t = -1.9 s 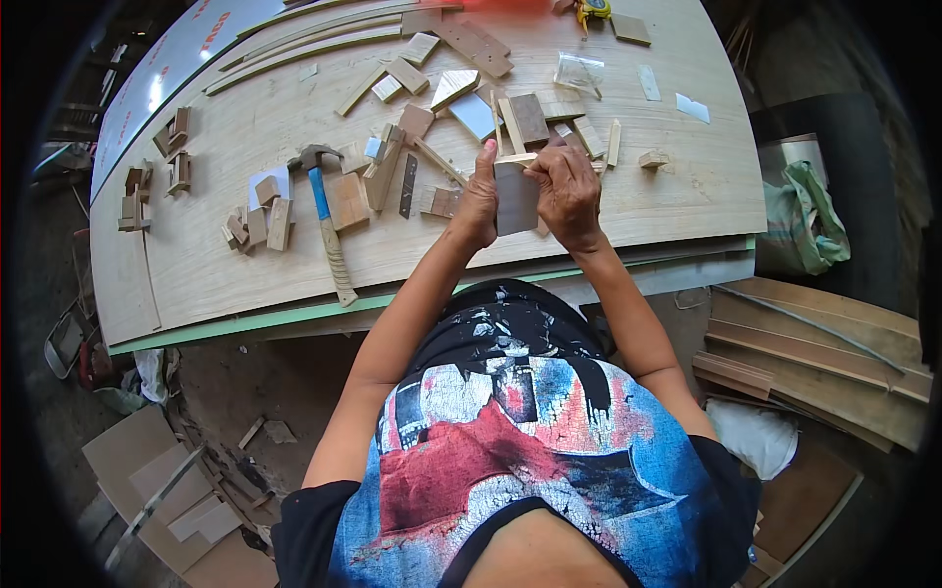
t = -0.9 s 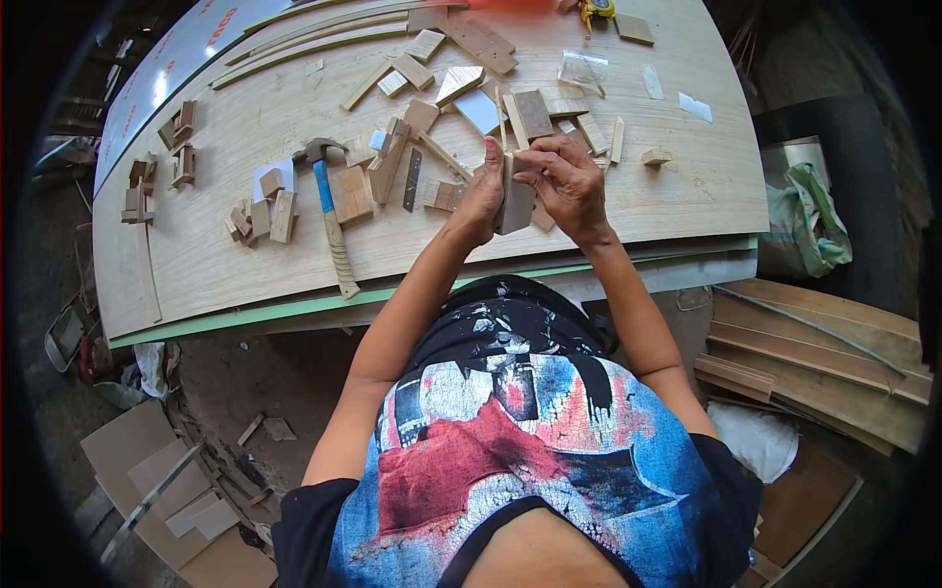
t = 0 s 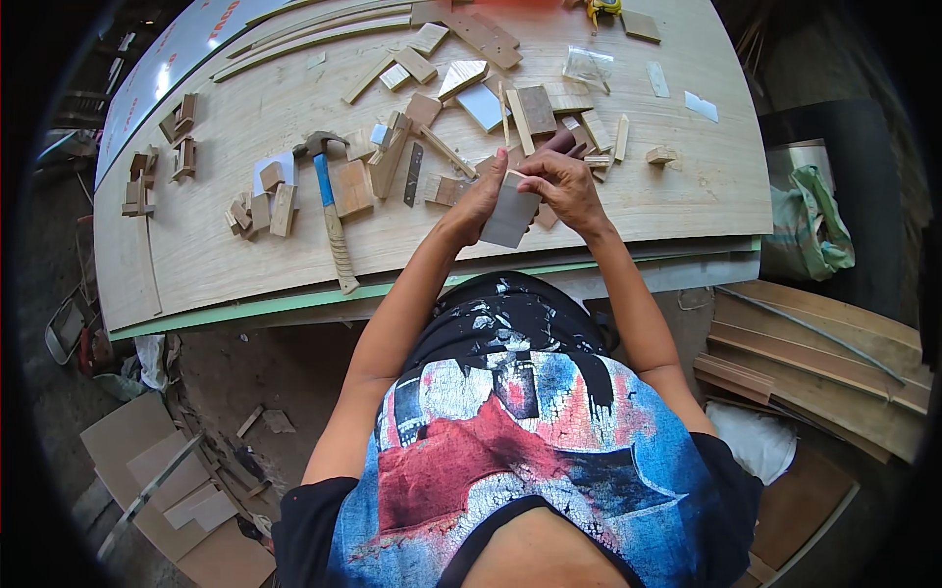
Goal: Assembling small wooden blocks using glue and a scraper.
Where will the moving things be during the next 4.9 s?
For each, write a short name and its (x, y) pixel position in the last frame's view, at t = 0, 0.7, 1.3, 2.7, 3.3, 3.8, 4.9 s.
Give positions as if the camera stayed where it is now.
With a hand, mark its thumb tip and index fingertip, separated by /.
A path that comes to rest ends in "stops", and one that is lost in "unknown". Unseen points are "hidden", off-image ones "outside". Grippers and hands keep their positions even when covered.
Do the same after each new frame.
white-faced rectangular wooden block: (509, 210) (500, 132) (456, 64) (444, 64) stops
pale blue-white laminated block: (481, 106) (481, 106) (476, 104) (469, 174) (434, 226) (438, 220) (444, 215)
triangular wooden assembly with small white cube: (389, 153) (389, 153) (389, 153) (389, 153) (389, 153) (389, 153) (422, 200)
left hand: (502, 143)/(537, 169) (480, 117)/(489, 127) (455, 84)/(443, 78) (441, 173)/(440, 161) (410, 231)/(408, 210) (397, 211)/(380, 200) (407, 217)/(397, 216)
right hand: (522, 185)/(520, 177) (517, 114)/(517, 110) (476, 132)/(488, 109) (476, 152)/(466, 167) (448, 244)/(434, 203) (462, 230)/(434, 184) (482, 147)/(466, 135)

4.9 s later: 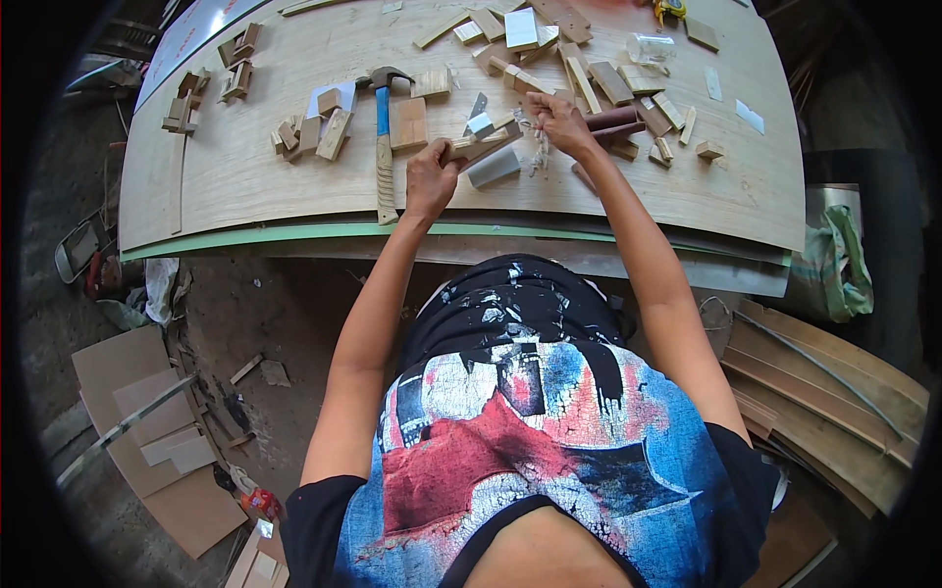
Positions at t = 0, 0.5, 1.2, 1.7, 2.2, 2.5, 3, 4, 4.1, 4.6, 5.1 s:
left hand: (461, 160)/(450, 158) (469, 165)/(465, 150) (462, 178)/(457, 168) (470, 181)/(462, 169) (473, 185)/(464, 172) (470, 186)/(463, 172) (467, 187)/(459, 174) (475, 183)/(466, 168) (474, 181)/(465, 168) (454, 169)/(454, 154) (454, 163)/(454, 144)
right hand: (542, 113)/(528, 99) (539, 143)/(522, 120) (520, 133)/(510, 116) (520, 125)/(513, 109) (523, 125)/(510, 113) (522, 124)/(511, 111) (520, 127)/(506, 109) (521, 124)/(511, 106) (521, 126)/(511, 107) (531, 128)/(524, 112) (532, 134)/(528, 123)

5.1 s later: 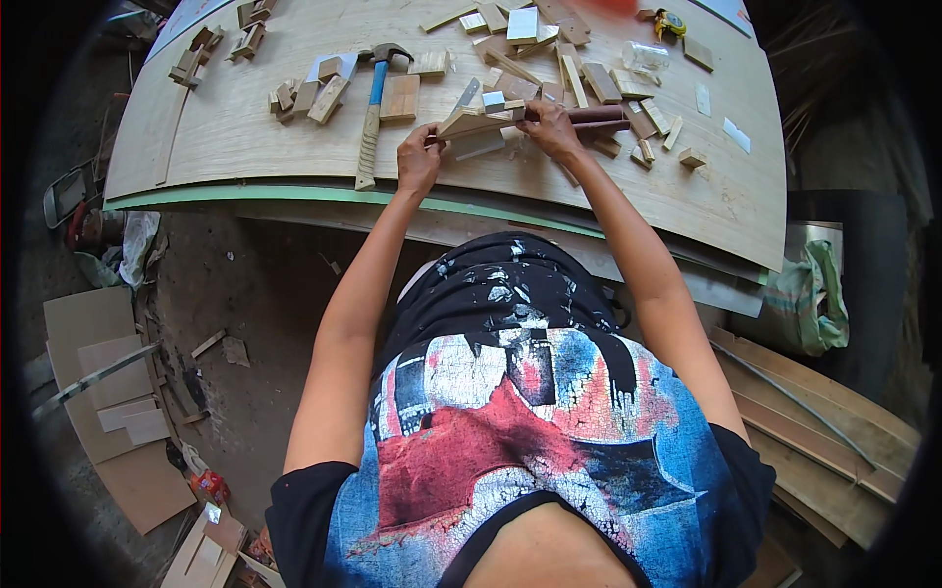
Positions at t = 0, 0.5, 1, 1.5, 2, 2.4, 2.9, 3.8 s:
left hand: (439, 143)/(442, 125) (444, 142)/(443, 124) (451, 144)/(453, 117) (452, 141)/(453, 118) (456, 151)/(444, 115) (462, 162)/(434, 113) (454, 159)/(427, 114) (549, 187)/(556, 155)
right hand: (519, 124)/(516, 114) (518, 123)/(517, 109) (515, 120)/(511, 105) (510, 119)/(509, 108) (518, 124)/(516, 104) (525, 130)/(526, 108) (512, 152)/(521, 139) (603, 135)/(608, 133)

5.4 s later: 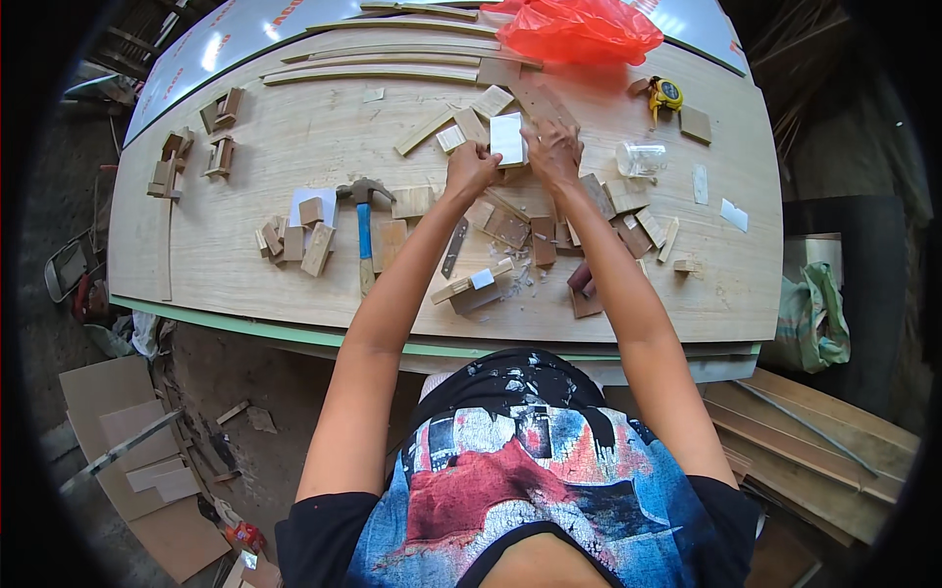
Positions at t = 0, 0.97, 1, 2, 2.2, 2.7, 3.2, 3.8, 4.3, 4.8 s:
white-faced rectangular wooden block: (506, 140) (573, 153) (576, 159) (542, 285) (523, 297) (507, 287) stops
triangular wooden assembly with small white cube: (471, 284) (471, 284) (471, 284) (471, 284) (471, 284) (471, 284) (475, 288) (515, 316) stops
left hand: (501, 160)/(490, 158) (546, 155)/(554, 174) (550, 163)/(555, 179) (527, 306)/(527, 303) (513, 315)/(510, 310) (485, 301)/(477, 298) (442, 270)/(433, 256) (481, 304)/(474, 291) stops
right hand: (521, 135)/(532, 125) (568, 189)/(567, 179) (571, 196)/(571, 184) (563, 268)/(559, 257) (542, 277)/(540, 274) (530, 275)/(534, 264) (508, 245)/(509, 223) (540, 258)/(537, 241) stops

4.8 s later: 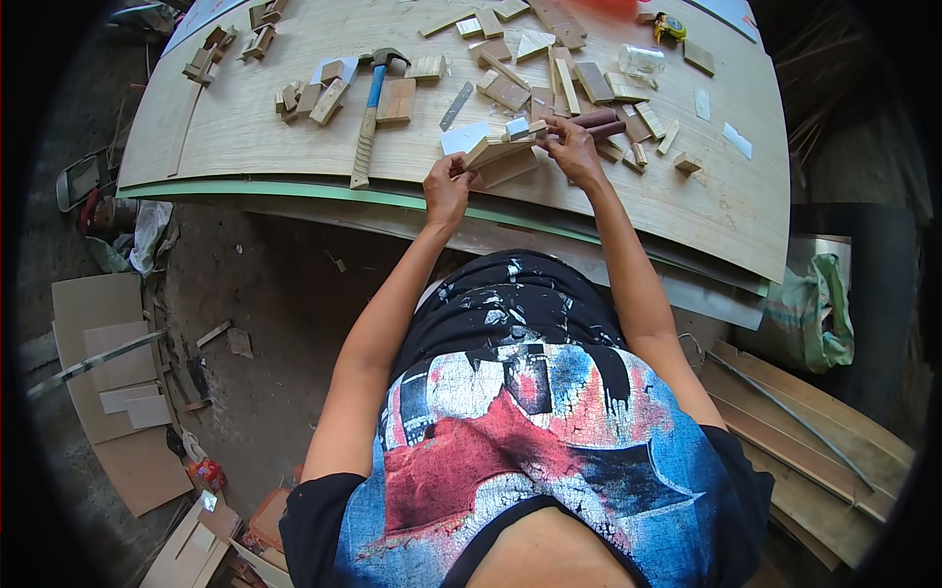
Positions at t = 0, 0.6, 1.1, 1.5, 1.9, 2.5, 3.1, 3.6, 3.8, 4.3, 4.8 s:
triangular wooden assembly with small white cube: (502, 146) (476, 120) (484, 124) (493, 119) (496, 119) (512, 132) (520, 136) (526, 137) (531, 137) (532, 136) (525, 130)
left hand: (472, 170)/(466, 157) (447, 154)/(446, 145) (455, 154)/(453, 145) (462, 151)/(460, 142) (465, 150)/(464, 142) (477, 156)/(476, 147) (476, 155)/(476, 137) (481, 153)/(481, 140) (488, 153)/(487, 140) (488, 152)/(489, 140) (484, 145)/(484, 132)
right hand: (541, 139)/(539, 123) (527, 175)/(518, 151) (511, 155)/(518, 157) (531, 127)/(533, 154) (531, 172)/(540, 140) (548, 154)/(558, 130) (553, 149)/(561, 131) (561, 149)/(569, 135) (566, 150)/(574, 138) (567, 149)/(577, 139) (561, 143)/(570, 134)

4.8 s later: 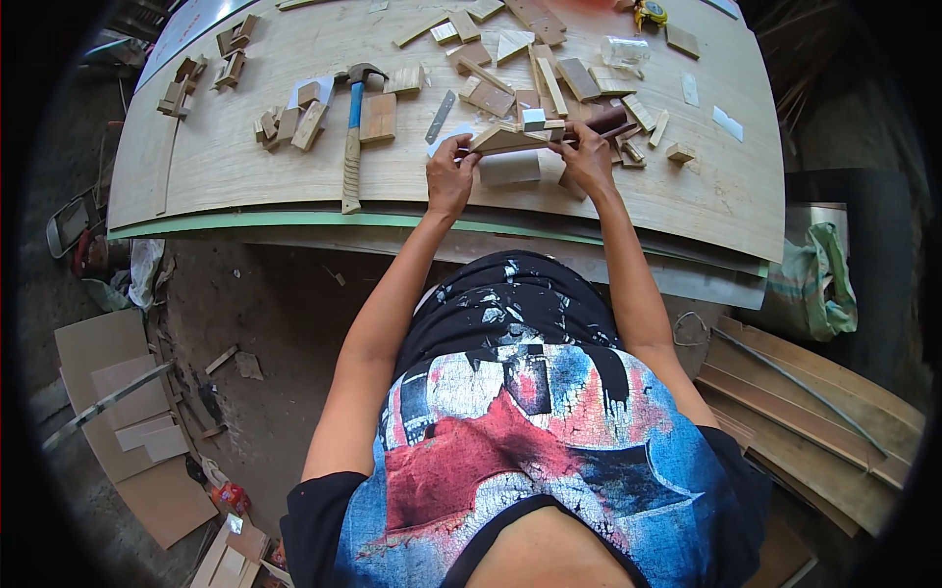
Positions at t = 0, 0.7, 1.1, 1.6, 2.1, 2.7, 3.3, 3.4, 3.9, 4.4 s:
white-faced rectangular wooden block: (511, 168) (511, 168) (511, 168) (511, 168) (511, 168) (524, 163) (514, 146) (513, 146) (473, 159) (473, 159)
triangular wooden assembly with small white cube: (514, 137) (441, 116) (398, 93) (401, 91) (388, 88) stops
left hand: (473, 154)/(471, 141) (403, 142)/(400, 131) (374, 127)/(369, 118) (384, 132)/(372, 118) (383, 124)/(362, 108) (517, 186)/(520, 139) (514, 166)/(509, 128) (514, 166)/(506, 127) (539, 142)/(531, 118) (531, 117)/(520, 107)
right hand: (551, 144)/(559, 134) (481, 113)/(482, 104) (429, 84)/(435, 73) (432, 81)/(432, 63) (484, 108)/(490, 93) (541, 166)/(549, 146) (581, 138)/(588, 111) (580, 135)/(586, 105) (572, 137)/(587, 120) (583, 120)/(575, 133)

